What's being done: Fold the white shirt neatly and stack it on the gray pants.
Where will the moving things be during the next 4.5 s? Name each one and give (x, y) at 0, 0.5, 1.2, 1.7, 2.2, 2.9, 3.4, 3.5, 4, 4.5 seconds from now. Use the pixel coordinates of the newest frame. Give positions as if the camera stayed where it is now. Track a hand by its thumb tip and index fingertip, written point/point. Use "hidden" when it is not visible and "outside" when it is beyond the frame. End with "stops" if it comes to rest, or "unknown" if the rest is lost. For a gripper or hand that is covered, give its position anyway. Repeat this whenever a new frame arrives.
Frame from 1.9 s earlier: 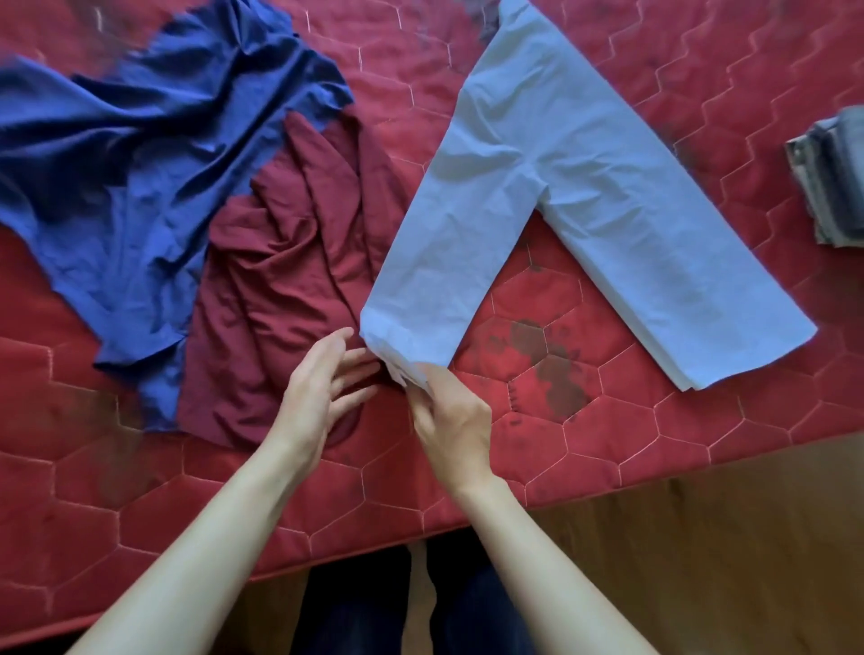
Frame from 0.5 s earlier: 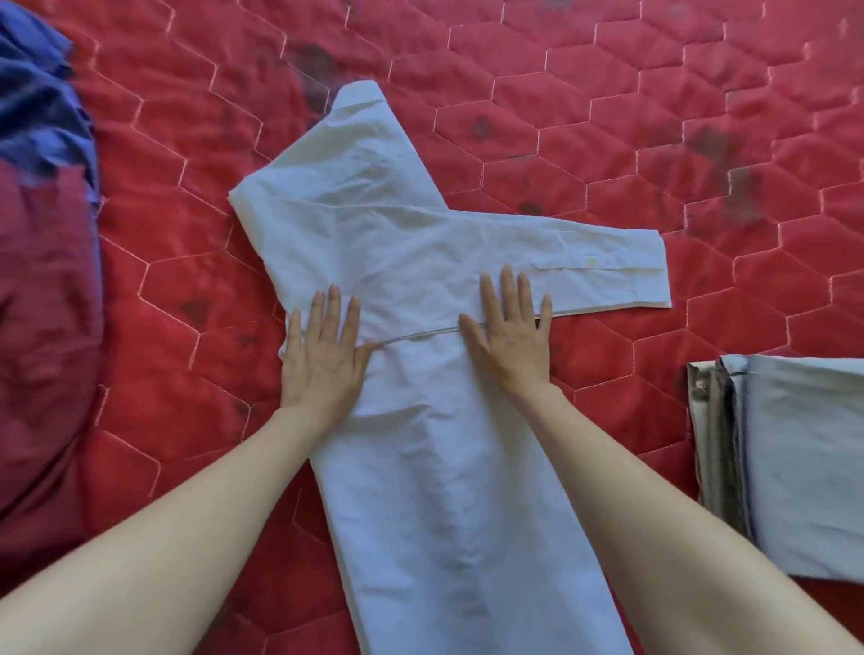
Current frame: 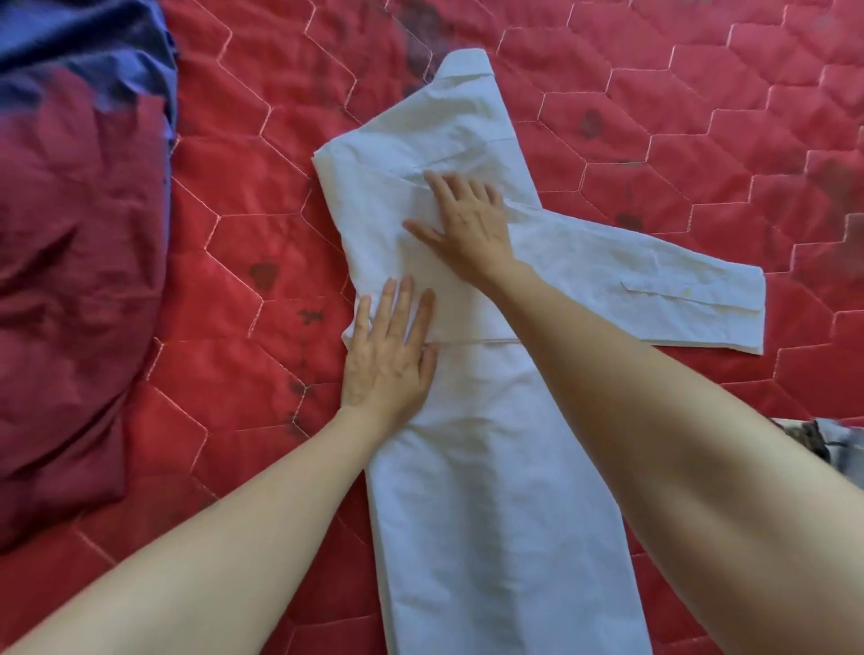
white shirt: (473, 365) (473, 365) (471, 358) (467, 364) (467, 364) (467, 364) (467, 364) (467, 364) (450, 355) (476, 359)
left hand: (429, 339)/(422, 291) (423, 337)/(405, 284) (421, 348)/(414, 298) (427, 353)/(430, 303) (407, 277)/(375, 241) (413, 335)/(408, 290) (415, 332)/(407, 284) (424, 330)/(409, 282) (523, 302)/(530, 262) (524, 230)/(528, 259)
right hand: (411, 220)/(431, 175) (364, 175)/(388, 173) (326, 168)/(327, 174) (393, 177)/(399, 138) (477, 271)/(486, 232) (465, 266)/(476, 227) (574, 289)/(594, 252) (610, 300)/(630, 263) (716, 305)/(767, 317) (648, 304)/(654, 291)

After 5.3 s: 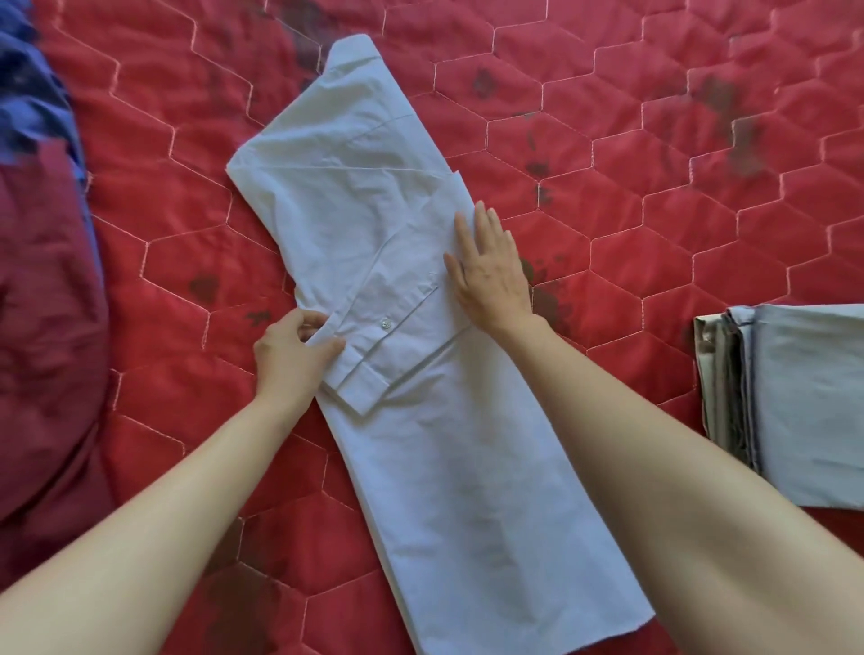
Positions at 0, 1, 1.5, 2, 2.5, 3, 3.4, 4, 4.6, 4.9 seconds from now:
white shirt: (425, 358) (423, 351) (423, 351) (423, 351) (423, 351) (423, 351) (432, 365) (449, 473) (465, 486) (405, 382)
left hand: (341, 338)/(332, 320) (386, 353)/(370, 307) (388, 358)/(371, 310) (424, 566)/(399, 514) (459, 470)/(440, 422) outside/(452, 588) (456, 640)/(484, 616) outside outside/(332, 647) (230, 292)/(221, 262)
right hand: (454, 252)/(466, 211) (440, 190)/(455, 153) (491, 355)/(499, 316) (556, 547)/(552, 494) (461, 442)/(447, 398) outside/(534, 590) (597, 588)/(564, 579) outside (655, 476)/(685, 474) (423, 197)/(418, 177)

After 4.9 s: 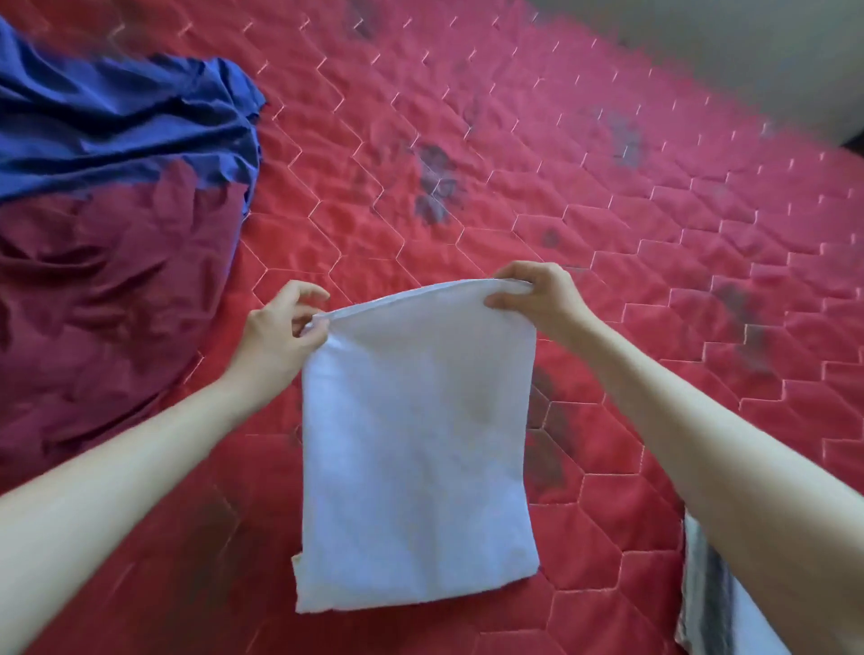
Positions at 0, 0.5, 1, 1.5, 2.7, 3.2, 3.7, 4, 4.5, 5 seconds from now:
white shirt: (419, 446) (415, 439) (402, 429) stops
left hand: (324, 323)/(329, 300) (308, 335)/(302, 327) (400, 522)/(391, 475) (349, 535)/(318, 489) (389, 415)/(389, 374) (368, 376)/(359, 337) (347, 334)/(341, 303) (339, 402)/(330, 359) (333, 570)/(324, 502) (320, 580)/(335, 531)
right hand: (486, 303)/(488, 288) (459, 289)/(485, 263) (421, 502)/(434, 455) (398, 532)/(399, 487) (412, 408)/(415, 371) (430, 351)/(444, 317) (489, 331)/(500, 305) (471, 391)/(483, 359) (469, 567)/(485, 504) (493, 554)/(461, 528)

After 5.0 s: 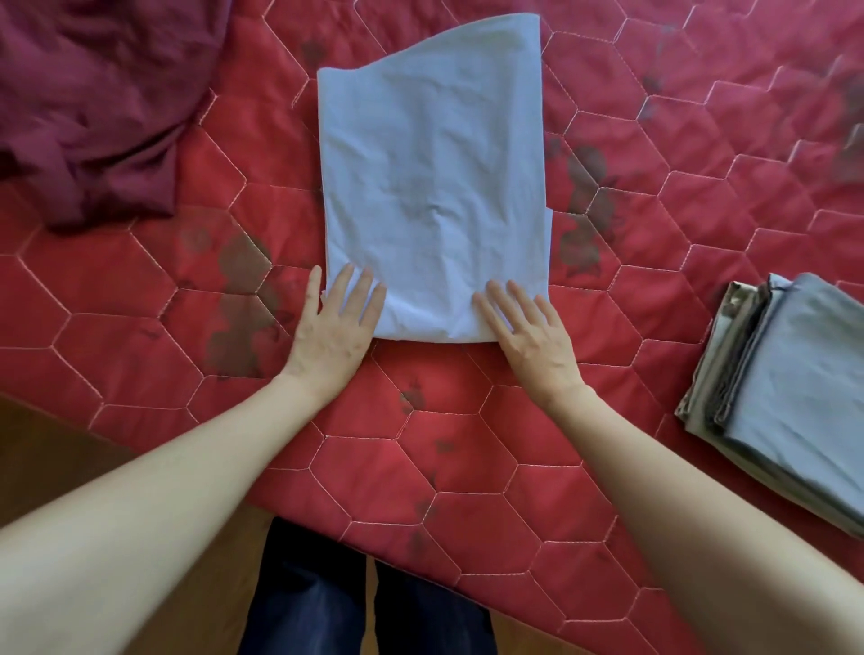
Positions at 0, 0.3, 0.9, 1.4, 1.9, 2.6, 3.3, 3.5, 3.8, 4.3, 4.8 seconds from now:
white shirt: (435, 189) (435, 189) (443, 236) (434, 229) (425, 221) (425, 221) (425, 221) (425, 221) (424, 224) (422, 235) (432, 284)
left hand: (350, 331)/(364, 290) (351, 307)/(377, 291) (303, 292)/(327, 245) (363, 187)/(347, 150) (395, 190)/(402, 161) (417, 213)/(422, 165) (378, 184)/(374, 144) (377, 183)/(374, 144) (357, 195)/(315, 149) (346, 215)/(306, 163) (362, 253)/(334, 199)
right hand: (517, 318)/(487, 297) (526, 323)/(510, 308) (571, 284)/(577, 276) (491, 156)/(496, 153) (412, 186)/(414, 154) (438, 211)/(448, 173) (463, 195)/(478, 155) (462, 191)/(480, 152) (487, 195)/(529, 158) (491, 225)/(518, 179) (492, 293)/(532, 248)

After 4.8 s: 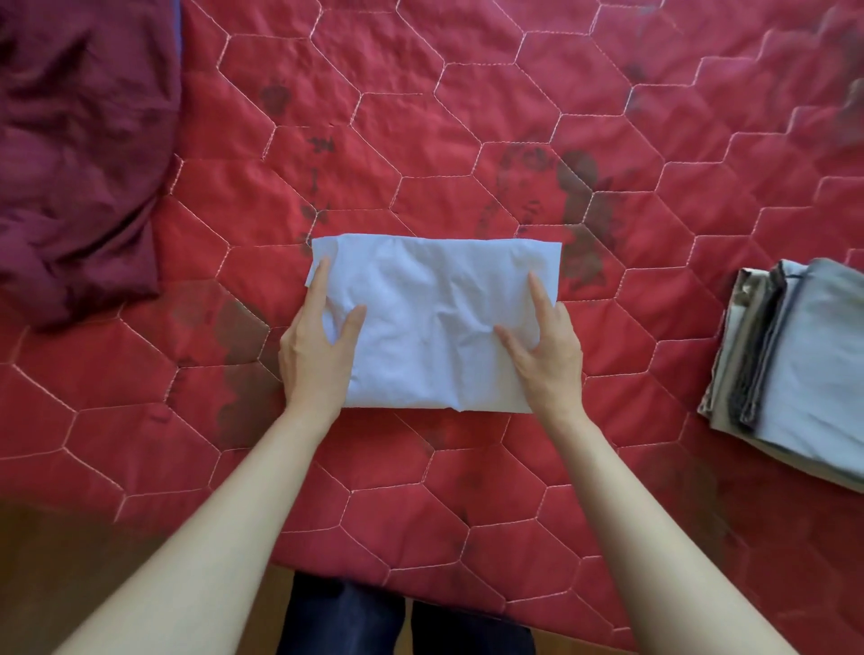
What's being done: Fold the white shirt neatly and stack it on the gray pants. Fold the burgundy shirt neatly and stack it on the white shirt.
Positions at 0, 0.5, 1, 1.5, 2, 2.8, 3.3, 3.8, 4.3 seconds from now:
white shirt: (435, 324) (465, 337) (723, 497) (849, 631) (793, 597) (778, 566) stops
left hand: (359, 307)/(322, 257) (394, 321)/(364, 276) (668, 481)/(628, 427) (827, 604)/(800, 541) (763, 576)/(742, 526) (783, 555)/(796, 519) (730, 515)/(731, 471) (711, 539)/(719, 495) (343, 622)/(327, 580)
right hand: (498, 324)/(533, 272) (539, 352)/(565, 302) (802, 512)/(838, 462) outside (857, 628)/outside (800, 559)/(798, 516) (797, 548)/(828, 518) (813, 567)/(808, 533) (485, 609)/(483, 572)

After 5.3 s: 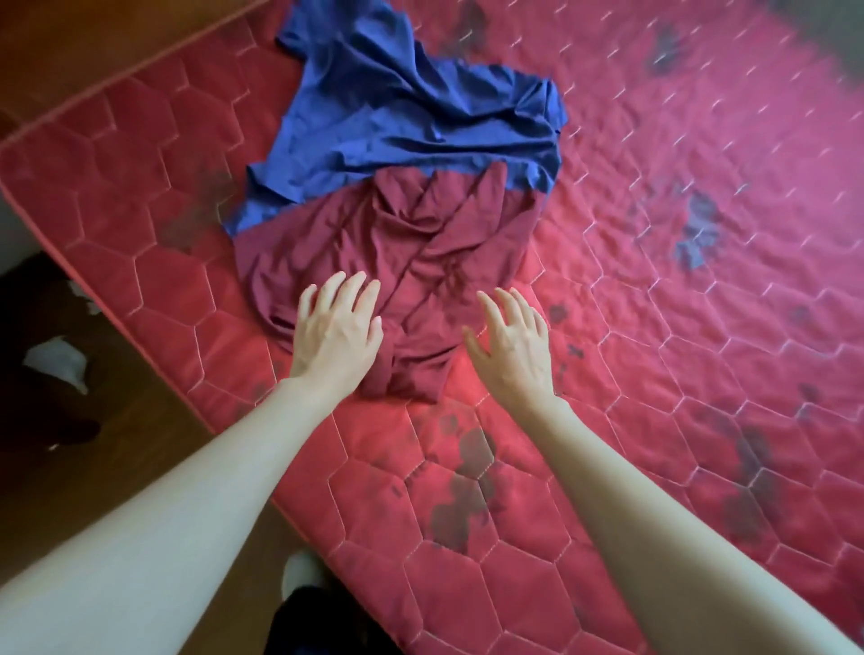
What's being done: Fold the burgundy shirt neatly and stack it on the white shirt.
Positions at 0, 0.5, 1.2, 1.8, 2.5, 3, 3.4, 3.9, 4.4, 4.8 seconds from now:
burgundy shirt: (398, 270) (398, 270) (406, 256) (487, 117) hidden hidden hidden hidden hidden hidden
left hand: (372, 319)/(369, 284) (345, 356)/(366, 321) (428, 329)/(421, 334) unknown
right hand: (469, 329)/(485, 294) (367, 401)/(401, 373) (411, 403)/(447, 381) unknown

